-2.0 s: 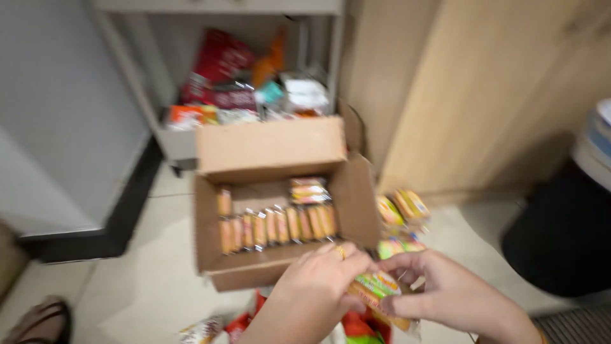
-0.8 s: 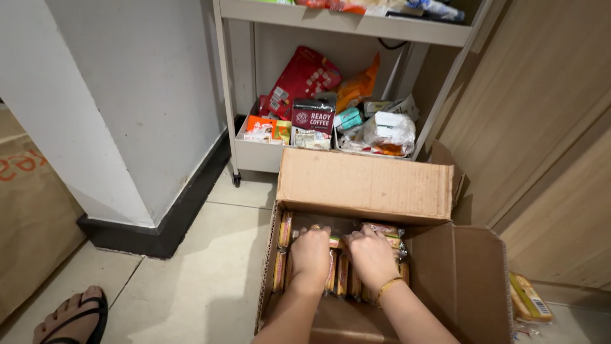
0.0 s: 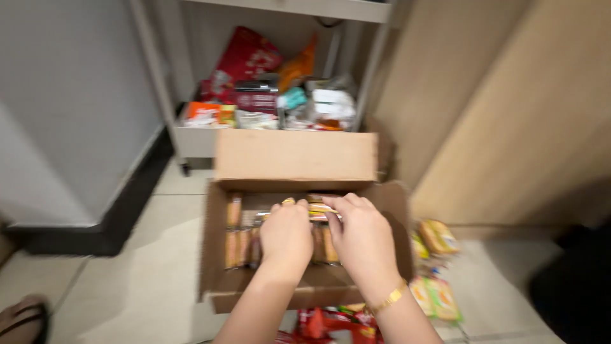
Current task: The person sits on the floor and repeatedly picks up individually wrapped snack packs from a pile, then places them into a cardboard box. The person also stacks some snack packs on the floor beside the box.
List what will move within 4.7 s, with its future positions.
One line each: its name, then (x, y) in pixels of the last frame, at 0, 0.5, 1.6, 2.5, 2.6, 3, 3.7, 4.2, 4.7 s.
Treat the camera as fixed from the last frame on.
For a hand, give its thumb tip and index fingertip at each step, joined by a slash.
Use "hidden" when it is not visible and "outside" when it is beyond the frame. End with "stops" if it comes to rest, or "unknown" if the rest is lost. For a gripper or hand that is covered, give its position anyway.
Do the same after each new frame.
green-label cracker pack: (443, 299) (443, 299) (450, 291) outside (379, 336) (311, 228) (299, 212) (294, 217) (294, 218)
left hand: (306, 223)/(300, 213) (483, 318)/(471, 308) (438, 317)/(440, 291) outside outside (283, 253)/(287, 234) (274, 220)/(280, 212) (279, 214)/(277, 218) (282, 230)/(284, 210)
right hand: (333, 215)/(330, 205) (514, 283)/(513, 278) (444, 305)/(465, 307) outside outside/(393, 343) (311, 255)/(303, 234) (307, 220)/(303, 213) (307, 219)/(296, 211) (309, 221)/(301, 204)

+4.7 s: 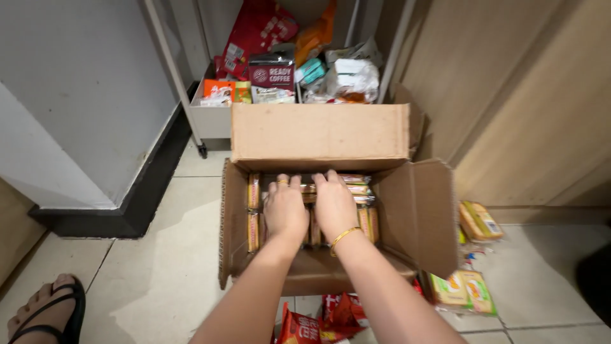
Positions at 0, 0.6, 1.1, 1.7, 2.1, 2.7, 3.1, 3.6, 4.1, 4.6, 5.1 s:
green-label cracker pack: (307, 188) (294, 182) stops
green-label cracker pack: (448, 290) (448, 290) (442, 269) (563, 251) (362, 210) (364, 209) (371, 214) (373, 219) stops
yellow cracker pack: hidden hidden hidden hidden hidden (442, 278) (442, 278) (442, 278) (442, 278) (437, 267) (547, 304)
left hand: (294, 199)/(296, 178) (511, 306)/(505, 281) (462, 286)/(426, 264) (607, 318)/(527, 230) (359, 215)/(357, 206) (367, 210)/(373, 214) (372, 211)/(383, 221) (383, 209)/(378, 213) (529, 316)/(522, 305) (456, 274)/(421, 257) (573, 318)/(527, 272)
right hand: (324, 189)/(314, 171) (521, 264)/(517, 262) (452, 278)/(455, 281) (583, 288)/(577, 251) (364, 218)/(379, 215) (375, 220)/(382, 217) (384, 220)/(390, 216) (563, 264)/(566, 266) (479, 284)/(494, 280) (449, 281)/(454, 283) (573, 314)/(563, 311)

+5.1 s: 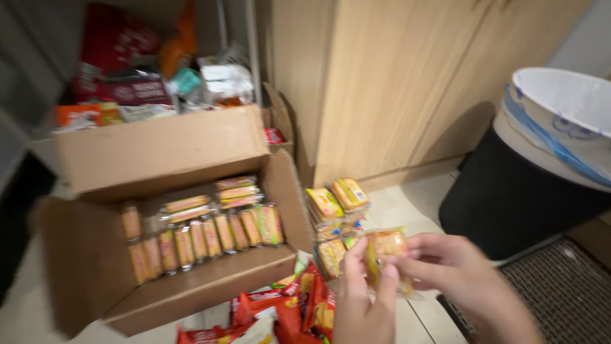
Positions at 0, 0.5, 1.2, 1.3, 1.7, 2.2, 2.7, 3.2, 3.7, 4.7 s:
yellow cracker pack: (388, 258) (220, 226) (249, 216) (249, 216) (255, 223) (263, 231) stops
green-label cracker pack: (363, 252) (363, 252) (363, 252) (363, 252) (363, 252) (363, 252) (363, 243) (363, 242) (401, 209) (225, 234)
left hand: (389, 265)/(364, 237) (197, 226)/(205, 209) (241, 218)/(251, 217) (240, 218)/(249, 217) (227, 214)/(222, 205) (365, 279)/(358, 264) (369, 255)/(354, 241) (367, 257)/(355, 246) (396, 223)/(379, 192) (218, 239)/(220, 234)
right hand: (401, 260)/(401, 260) (210, 236)/(213, 196) (250, 226)/(246, 218) (247, 226)/(244, 218) (248, 229)/(248, 207) (383, 251)/(387, 247) (368, 251)/(377, 246) (370, 248)/(375, 251) (408, 219)/(415, 210) (219, 247)/(223, 219)

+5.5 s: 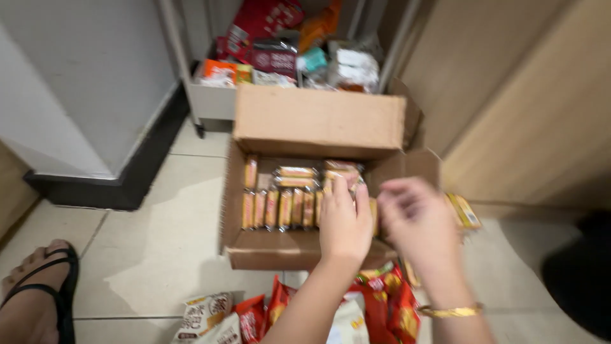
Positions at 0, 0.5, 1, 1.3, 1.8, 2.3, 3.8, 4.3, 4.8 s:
yellow cracker pack: (423, 260) (423, 260) (421, 253) (429, 257) (556, 254) (346, 189) (337, 211) stops
left hand: (364, 186)/(355, 180) (468, 279)/(455, 262) (444, 263)/(423, 258) (456, 263)/(421, 255) (606, 285)/(536, 224) (347, 198)/(343, 193) (455, 236)/(449, 259) (461, 274)/(451, 275) (454, 274)/(444, 278)
right hand: (383, 200)/(386, 191) (464, 263)/(462, 260) (434, 271)/(433, 269) (441, 277)/(444, 274) (578, 292)/(571, 260) (354, 202)/(357, 198) (506, 216)/(510, 225) (452, 272)/(460, 266) (443, 274)/(444, 281)

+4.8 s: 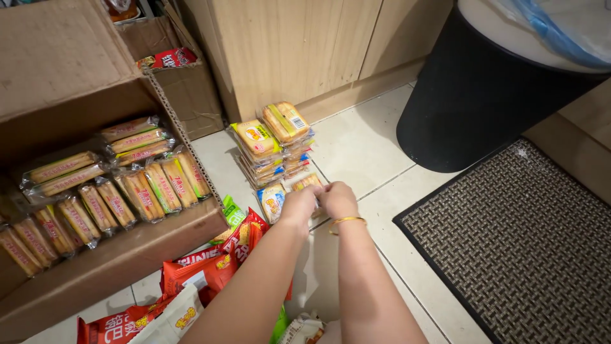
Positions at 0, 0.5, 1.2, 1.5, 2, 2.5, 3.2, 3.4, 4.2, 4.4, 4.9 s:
yellow cracker pack: (307, 185) (365, 177) outside (88, 201) (118, 199) (127, 213) stops
blue-label cracker pack: (272, 201) (272, 201) (272, 201) (272, 201) (272, 201) (272, 201) (279, 190) (277, 192) (252, 236) (72, 253) (56, 226)
left hand: (318, 191)/(317, 197) (363, 185)/(333, 176) outside (36, 207)/(75, 200) (63, 206)/(96, 206) (63, 221)/(114, 255) (289, 195)/(281, 196) (292, 194)/(283, 195) (177, 268)/(212, 204) outside/(50, 215) (24, 205)/(63, 205)
right hand: (316, 192)/(323, 197) (379, 176)/(391, 171) outside (85, 221)/(99, 203) (108, 210)/(109, 196) (47, 195)/(72, 181) (308, 203)/(308, 194) (299, 204)/(305, 199) (271, 239)/(294, 200) (45, 287)/(103, 191) (29, 241)/(25, 189)

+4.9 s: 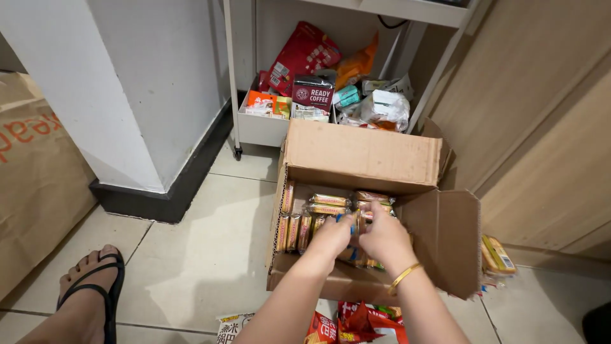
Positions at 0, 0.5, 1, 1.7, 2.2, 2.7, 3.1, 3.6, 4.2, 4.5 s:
yellow cracker pack with barcode: (497, 255) (497, 255) (497, 255) (497, 255) (499, 249) (552, 271) outside (381, 222) (340, 233) (339, 231)
left hand: (350, 215)/(345, 222) (344, 220)/(336, 230) (357, 222)/(345, 224) (535, 292)/(515, 268) (528, 277)/(500, 253) (584, 300)/(555, 269) outside/(603, 280) (368, 227)/(376, 226) (329, 219)/(322, 231) (330, 216)/(326, 231)
right hand: (357, 239)/(364, 211) (356, 235)/(354, 217) (374, 245)/(374, 228) (525, 265)/(528, 267) (510, 253)/(507, 257) (570, 279)/(556, 279) outside (391, 231)/(393, 223) (335, 245)/(342, 241) (342, 235)/(347, 232)

